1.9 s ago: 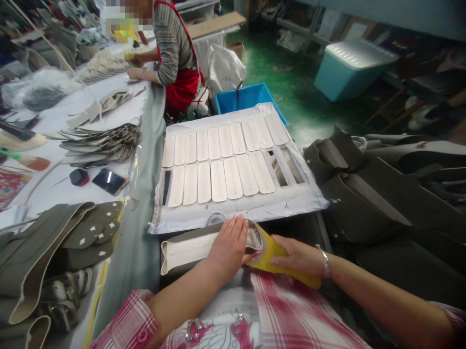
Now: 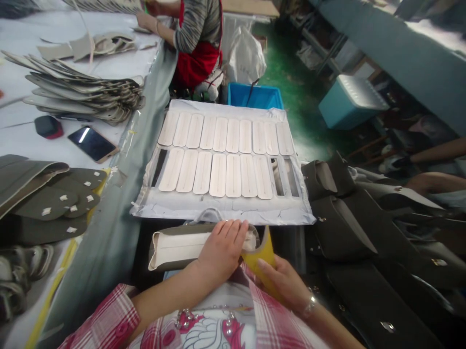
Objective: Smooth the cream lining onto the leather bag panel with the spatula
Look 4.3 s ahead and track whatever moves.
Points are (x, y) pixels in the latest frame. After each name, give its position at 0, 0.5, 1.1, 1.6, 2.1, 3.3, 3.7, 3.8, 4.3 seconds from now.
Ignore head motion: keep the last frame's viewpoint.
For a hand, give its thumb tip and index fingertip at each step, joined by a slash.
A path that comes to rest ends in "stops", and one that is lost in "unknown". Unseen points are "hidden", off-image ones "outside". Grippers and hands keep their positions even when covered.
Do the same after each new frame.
olive leather bag with cream lining: (200, 247) (201, 246) (198, 246) (198, 245) (202, 246) (194, 241) (193, 243) (193, 244) (185, 246)
yellow plastic spatula: (262, 262) (309, 236) (292, 212) (285, 207) (270, 213) (155, 215) (154, 218) (159, 218) (185, 226)
left hand: (242, 250)/(248, 222) (243, 258)/(248, 228) (243, 251)/(249, 228) (244, 253)/(249, 228) (245, 252)/(247, 228) (144, 243)/(160, 227) unknown
right hand: (259, 260)/(257, 267) (292, 223)/(282, 225) (278, 203)/(272, 208) (271, 199)/(265, 205) (247, 206)/(246, 212) (131, 232)/(150, 219) (130, 238)/(149, 226) (133, 237)/(152, 226) (160, 229)/(174, 227)

